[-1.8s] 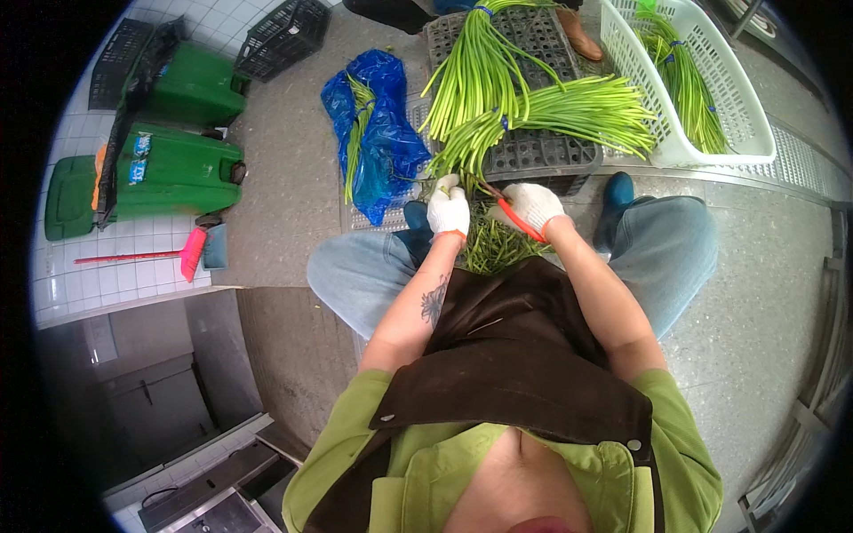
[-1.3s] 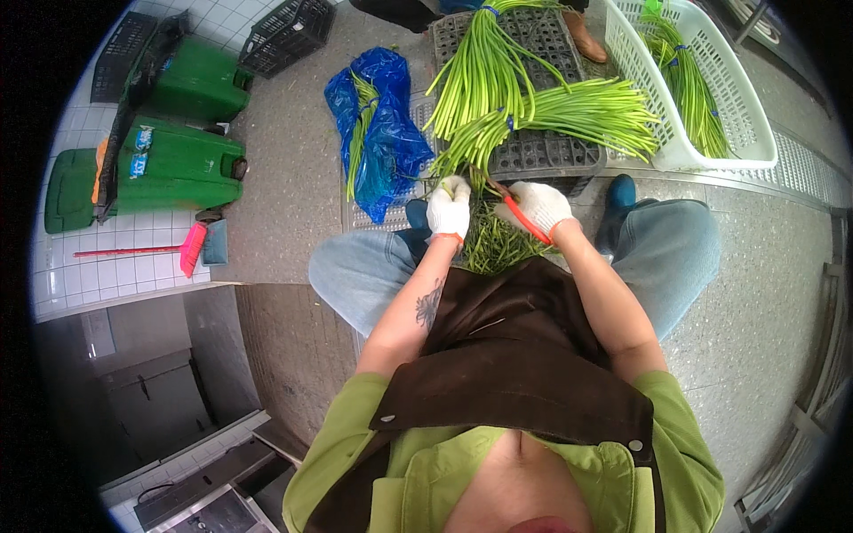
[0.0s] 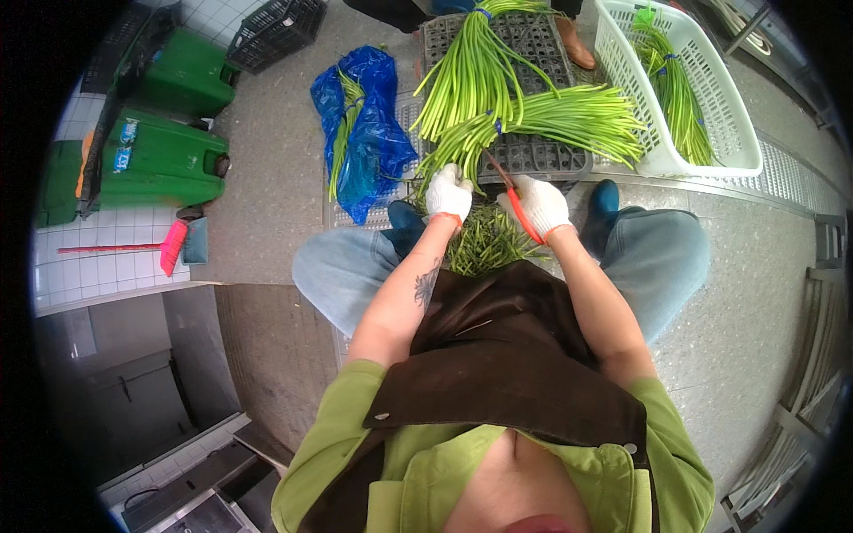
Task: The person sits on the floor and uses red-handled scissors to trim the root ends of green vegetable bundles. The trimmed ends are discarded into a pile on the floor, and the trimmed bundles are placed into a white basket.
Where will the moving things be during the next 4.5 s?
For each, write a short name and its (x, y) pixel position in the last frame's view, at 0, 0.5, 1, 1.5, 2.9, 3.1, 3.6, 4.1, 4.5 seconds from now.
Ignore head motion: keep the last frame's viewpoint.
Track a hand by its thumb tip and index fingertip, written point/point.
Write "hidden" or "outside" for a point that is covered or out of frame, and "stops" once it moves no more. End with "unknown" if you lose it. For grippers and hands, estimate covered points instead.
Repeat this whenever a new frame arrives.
red-handled scissors: (513, 196) (515, 188) (497, 219) (525, 227) (522, 211) (521, 208) (530, 211) (512, 219) (512, 224)
left hand: (469, 183)/(459, 177) (444, 202)/(447, 206) (457, 210)/(454, 217) (465, 204)/(458, 200) (488, 205)/(485, 210) (495, 205)/(491, 211) (481, 234)/(458, 224) (459, 212)/(464, 218) (475, 222)/(478, 226)
right hand: (502, 199)/(516, 195) (503, 190)/(513, 188) (483, 229)/(496, 223) (527, 228)/(531, 225) (517, 210)/(526, 207) (517, 207)/(526, 205) (528, 209)/(534, 210) (506, 225)/(515, 218) (510, 225)/(517, 222)

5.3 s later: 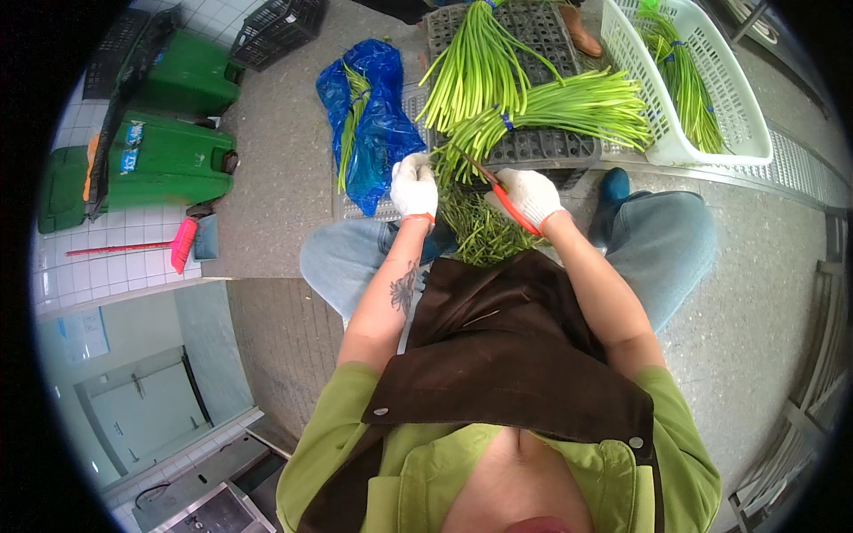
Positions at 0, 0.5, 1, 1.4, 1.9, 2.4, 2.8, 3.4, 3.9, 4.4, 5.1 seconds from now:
red-handled scissors: (498, 191) (516, 198) (525, 203) (537, 175) (537, 135) (522, 212) (529, 196) (528, 163) (521, 166) (532, 184) (522, 198)
bundle of green garlic scapes with blue band: (540, 111) (540, 111) (540, 112) (550, 131) (550, 127) (541, 126) (541, 126) (546, 108) stops
left hand: (423, 165)/(423, 159) (451, 150)/(451, 143) (471, 128)/(468, 122) (499, 172)/(496, 174) (471, 163)/(465, 170) (425, 151)/(433, 159) (447, 191)/(446, 196) (471, 153)/(479, 154) (446, 159)/(440, 133) (479, 207)/(459, 209) (488, 192)/(465, 179)
right hand: (493, 196)/(505, 189) (514, 197)/(521, 201) (520, 206)/(533, 205) (522, 176)/(534, 173) (536, 135)/(541, 117) (510, 209)/(516, 225) (509, 198)/(519, 206) (499, 167)/(511, 152) (505, 174)/(517, 159) (512, 189)/(534, 172) (510, 198)/(520, 179)

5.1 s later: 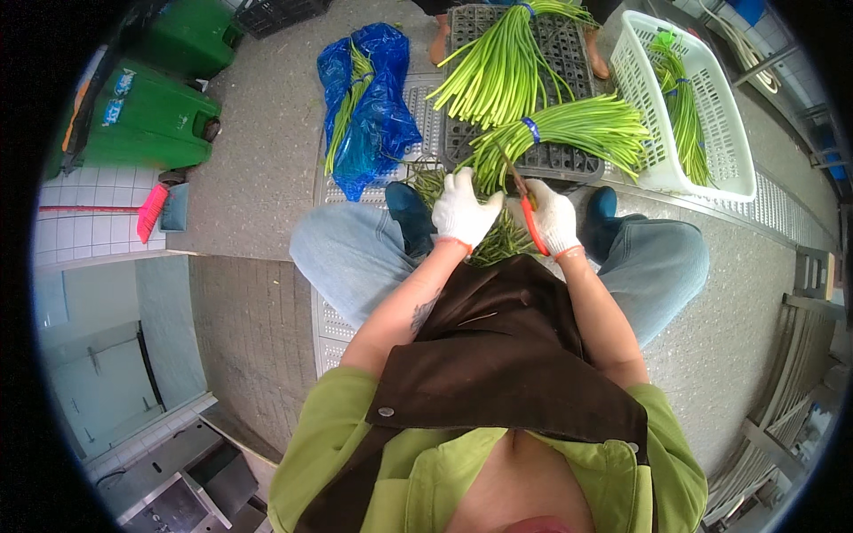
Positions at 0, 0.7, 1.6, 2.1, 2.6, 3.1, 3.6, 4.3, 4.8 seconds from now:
red-handled scissors: (525, 203) (526, 142) (523, 142) (524, 141) (514, 207) (521, 204) (526, 197) (521, 221) (524, 228)
left hand: (492, 192)/(469, 176) (455, 194)/(442, 176) (488, 172)/(484, 177) (412, 157)/(413, 185) (419, 172)/(421, 199) (473, 184)/(462, 185) (479, 188)/(468, 188) (431, 159)/(438, 163) (478, 190)/(467, 186)
right hand: (514, 201)/(525, 184) (530, 142)/(526, 118) (527, 140)/(524, 116) (527, 144)/(525, 116) (501, 215)/(502, 222) (506, 210)/(514, 208) (512, 202)/(520, 202) (510, 234)/(516, 228) (513, 235)/(524, 228)

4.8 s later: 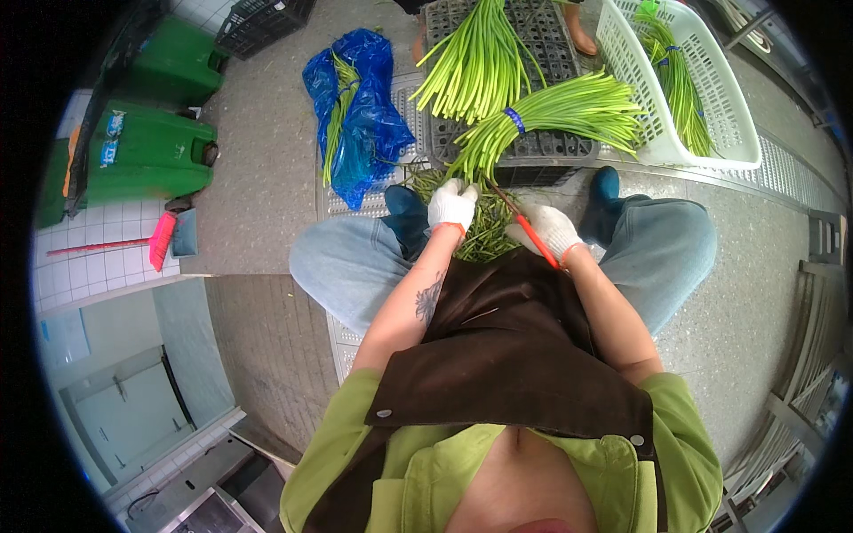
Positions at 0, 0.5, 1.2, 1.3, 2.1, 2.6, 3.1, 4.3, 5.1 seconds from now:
red-handled scissors: (521, 220) (511, 215) (498, 218) (499, 217) (524, 230) (512, 218) (521, 226) (508, 171) (528, 236)
left hand: (472, 187)/(461, 184) (445, 203)/(444, 216) (390, 196)/(402, 206) (391, 196)/(403, 207) (484, 224)/(467, 200) (472, 209)/(468, 214) (481, 234)/(459, 211) (441, 235)/(429, 261) (484, 219)/(471, 217)
right hand: (511, 228)/(522, 220) (500, 223)/(508, 217) (487, 226)/(497, 242) (486, 225)/(497, 242) (517, 243)/(528, 237) (507, 222)/(517, 218) (520, 227)/(528, 224) (507, 171)/(502, 149) (521, 239)/(531, 235)

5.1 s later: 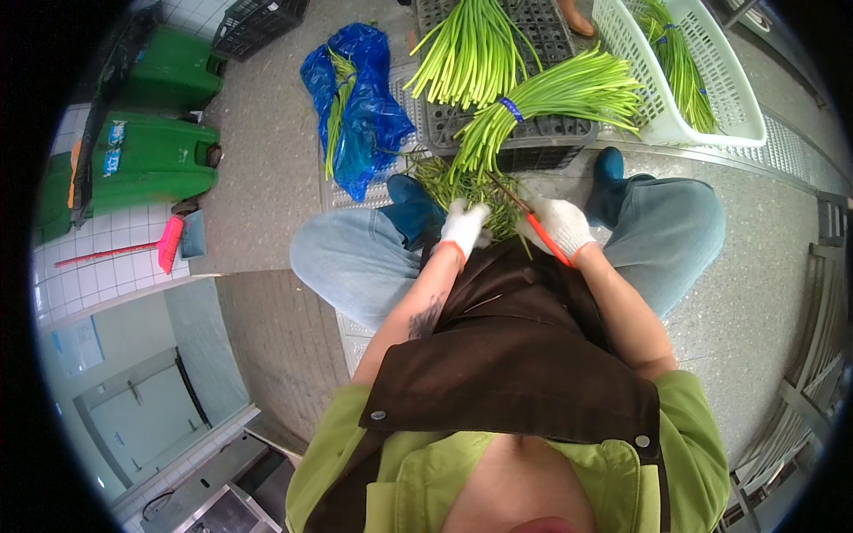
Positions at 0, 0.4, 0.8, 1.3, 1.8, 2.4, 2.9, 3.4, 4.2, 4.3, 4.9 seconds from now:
red-handled scissors: (530, 219) (531, 200) (528, 177) (528, 174) (533, 175) (553, 182) (563, 168) (592, 167) (537, 167) (537, 171) (529, 171)
bundle of green garlic scapes with blue band: (537, 97) (537, 97) (537, 97) (537, 97) (537, 97) (537, 97) (537, 99) (551, 71) (528, 101) stops
left hand: (486, 203)/(473, 202) (477, 179)/(477, 177) (461, 179)/(458, 168) (458, 186)/(463, 191) (484, 191)/(480, 195) (527, 174)/(515, 184) (495, 133)/(490, 113) (482, 97)/(525, 107) (444, 132)/(440, 122) (472, 139)/(457, 130) (425, 93)/(434, 94)
right hand: (523, 221)/(534, 217) (523, 200)/(533, 198) (521, 180)/(533, 179) (524, 175)/(533, 171) (530, 172)/(532, 167) (533, 164)/(538, 160) (543, 167)/(547, 161) (573, 160)/(578, 160) (534, 165)/(539, 156) (535, 168)/(540, 158) (525, 171)/(530, 160)

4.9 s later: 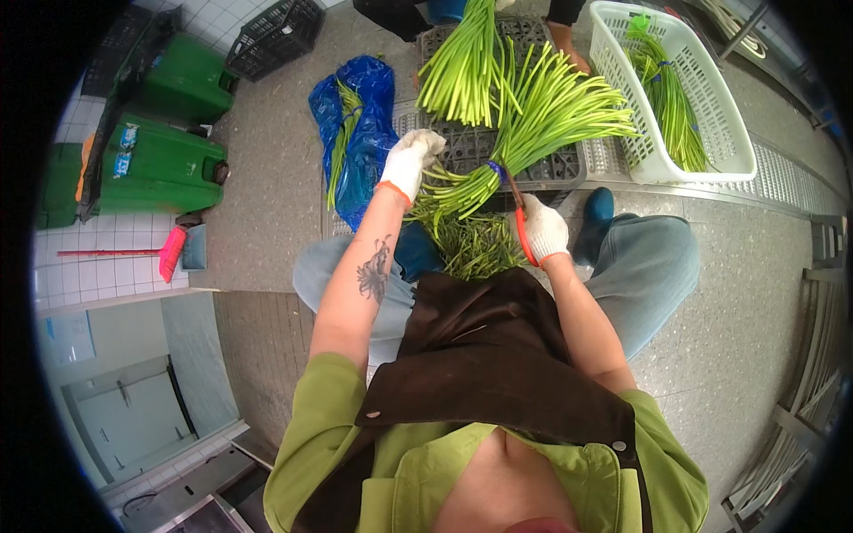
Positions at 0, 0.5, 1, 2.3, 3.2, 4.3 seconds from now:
red-handled scissors: (520, 212) (520, 209) (486, 218) (492, 239) (477, 200) (484, 254)
left hand: (425, 135)/(433, 135) (373, 145)/(377, 148) (375, 152)/(385, 151) (395, 180)/(404, 179) (406, 205)/(398, 230) (376, 254)/(381, 287)
right hand: (515, 212)/(521, 201) (511, 212)/(516, 207) (468, 217)/(471, 229) (482, 251)/(488, 254) (481, 196)/(471, 172) (476, 269)/(480, 271)

